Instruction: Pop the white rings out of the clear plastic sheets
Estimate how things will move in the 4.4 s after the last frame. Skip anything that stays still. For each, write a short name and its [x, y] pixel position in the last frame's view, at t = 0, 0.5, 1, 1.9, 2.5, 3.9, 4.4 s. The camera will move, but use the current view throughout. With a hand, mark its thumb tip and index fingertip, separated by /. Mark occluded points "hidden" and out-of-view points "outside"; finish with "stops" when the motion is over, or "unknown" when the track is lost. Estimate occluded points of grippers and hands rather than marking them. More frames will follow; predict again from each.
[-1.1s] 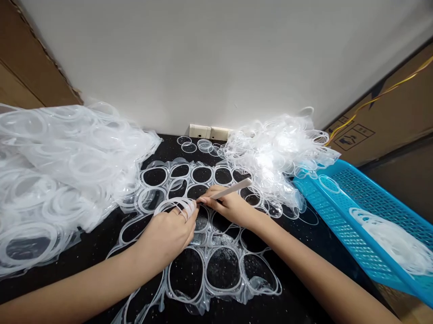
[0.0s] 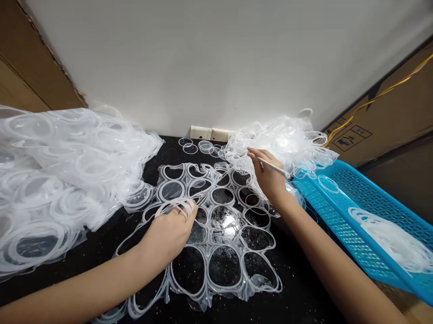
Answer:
white-handled trimming blade: [272, 167] [308, 149] [297, 147] [274, 164] [228, 160] [194, 155] [253, 128]
clear plastic sheet with rings: [202, 236] [217, 237] [211, 233] [206, 231] [194, 223] [184, 214] [193, 215]
bunch of white rings: [178, 209] [182, 208] [164, 192] [152, 166] [151, 199] [147, 205] [147, 208]
left hand: [179, 222]/[197, 206] [191, 224]/[206, 209] [186, 205]/[189, 192] [171, 171]/[167, 176] [158, 214]/[174, 197] [164, 226]/[169, 204] [164, 228]/[170, 207]
right hand: [252, 154]/[245, 149] [270, 142]/[259, 138] [257, 148]/[239, 152] [245, 171]/[237, 173] [192, 168]/[188, 174] [171, 152]/[166, 153] [224, 144]/[230, 149]

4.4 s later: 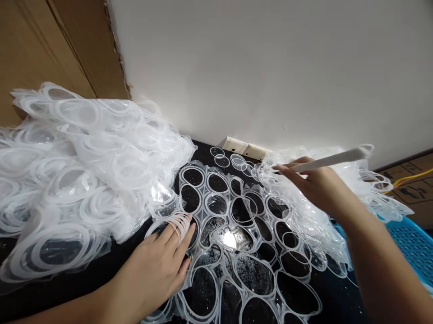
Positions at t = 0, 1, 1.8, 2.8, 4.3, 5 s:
white-handled trimming blade: [321, 163] [225, 244] [259, 169] [231, 165] [221, 168] [264, 107]
clear plastic sheet with rings: [227, 248] [222, 251] [233, 250] [233, 250] [225, 232] [221, 237]
bunch of white rings: [173, 224] [173, 223] [171, 208] [178, 175] [182, 196] [181, 197]
left hand: [191, 257]/[197, 228] [190, 252]/[194, 226] [186, 220]/[188, 178] [187, 181]/[184, 170] [191, 212]/[202, 198] [192, 213]/[201, 201]
right hand: [276, 171]/[276, 176] [194, 219]/[184, 212] [222, 194]/[205, 201] [199, 173]/[192, 184] [202, 182]/[195, 185] [240, 108]/[233, 112]

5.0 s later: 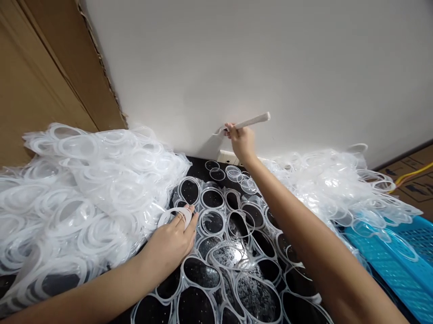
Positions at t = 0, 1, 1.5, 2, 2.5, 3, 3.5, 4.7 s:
white-handled trimming blade: [248, 122] [232, 181] [225, 203] [232, 192] [220, 206] [296, 165] [269, 195] [259, 205]
clear plastic sheet with rings: [218, 257] [220, 268] [222, 268] [221, 269] [222, 269] [229, 269] [229, 269] [231, 267]
bunch of white rings: [177, 216] [181, 200] [185, 208] [185, 210] [184, 209] [186, 193] [208, 200] [204, 216]
left hand: [188, 232]/[198, 218] [194, 191]/[204, 180] [190, 221]/[207, 206] [190, 221]/[205, 209] [185, 221]/[206, 208] [209, 209]/[210, 186] [220, 188]/[228, 171] [213, 231]/[223, 217]
right hand: [226, 125]/[221, 129] [211, 192]/[208, 200] [208, 203]/[206, 212] [211, 198]/[208, 208] [216, 197]/[209, 189] [256, 175]/[242, 181] [244, 204]/[235, 211] [234, 210]/[229, 216]

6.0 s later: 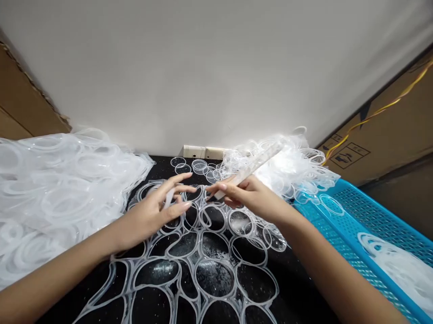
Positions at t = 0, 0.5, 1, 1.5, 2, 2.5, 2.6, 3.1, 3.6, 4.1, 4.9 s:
white-handled trimming blade: [248, 171] [243, 184] [238, 189] [238, 188] [238, 190] [218, 227] [225, 212] [327, 154] [249, 186] [228, 202] [234, 223]
bunch of white rings: [168, 198] [189, 209] [182, 206] [184, 205] [184, 208] [184, 210] [185, 209] [174, 196] [182, 211] [183, 213] [176, 222]
left hand: [188, 200]/[193, 179] [211, 209]/[213, 217] [188, 189]/[193, 177] [202, 219]/[210, 208] [201, 221]/[208, 209] [197, 223]/[205, 211] [194, 223]/[205, 209] [195, 209]/[201, 195] [196, 194]/[202, 181] [188, 230]/[198, 228] [175, 241]/[196, 231]
right hand: [218, 184]/[207, 193] [226, 189]/[214, 199] [218, 192]/[206, 201] [216, 195]/[211, 202] [216, 197]/[211, 205] [209, 211]/[205, 207] [218, 199]/[211, 193] [270, 163]/[257, 165] [219, 195]/[211, 203] [207, 213]/[203, 225] [218, 205]/[210, 201]

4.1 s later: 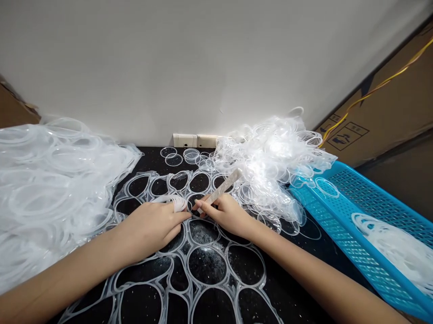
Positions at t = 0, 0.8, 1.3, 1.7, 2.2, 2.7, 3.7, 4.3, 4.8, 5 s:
white-handled trimming blade: [220, 190] [226, 211] [285, 156] [384, 113] [247, 171] [240, 173] [236, 175] [205, 215] [331, 138] [266, 167]
bunch of white rings: [173, 203] [166, 213] [158, 208] [148, 204] [177, 215] [180, 208] [181, 197] [182, 198] [174, 192] [185, 193]
left hand: [178, 221]/[190, 218] [164, 233]/[188, 221] [161, 226]/[183, 215] [156, 217]/[167, 218] [202, 190]/[214, 175] [193, 191]/[203, 177] [201, 214]/[211, 200] [193, 211]/[207, 197] [193, 207]/[203, 194] [201, 199]/[208, 175]
right hand: [197, 202]/[195, 214] [209, 194]/[200, 190] [258, 148]/[250, 146] [298, 123]/[278, 133] [227, 171]/[216, 183] [221, 171]/[212, 183] [215, 185]/[212, 194] [211, 204]/[205, 199] [274, 145]/[260, 146] [226, 190]/[208, 198]

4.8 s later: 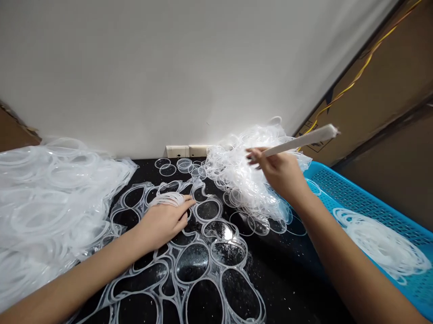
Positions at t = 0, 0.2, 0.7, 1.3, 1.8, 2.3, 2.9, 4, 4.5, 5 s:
white-handled trimming blade: [295, 144] [242, 171] [223, 186] [218, 192] [215, 197] [214, 199] [226, 184] [228, 184] [230, 183] [231, 183]
bunch of white rings: [168, 200] [177, 200] [170, 193] [181, 212] [182, 213] [183, 212] [183, 211] [183, 215] [171, 210] [166, 204]
left hand: [186, 213]/[196, 200] [191, 204]/[197, 182] [184, 207]/[195, 216] [187, 228]/[198, 220] [186, 227]/[200, 216] [184, 225]/[196, 215] [192, 223]/[204, 211] [196, 234]/[206, 231] [172, 193]/[178, 172] unknown
right hand: [252, 152]/[242, 153] [210, 194]/[196, 202] [202, 198]/[199, 210] [202, 203]/[202, 215] [200, 208]/[206, 220] [213, 196]/[208, 193] [206, 200]/[207, 210] [208, 196]/[208, 209] [208, 195]/[206, 203] [208, 196]/[206, 205]

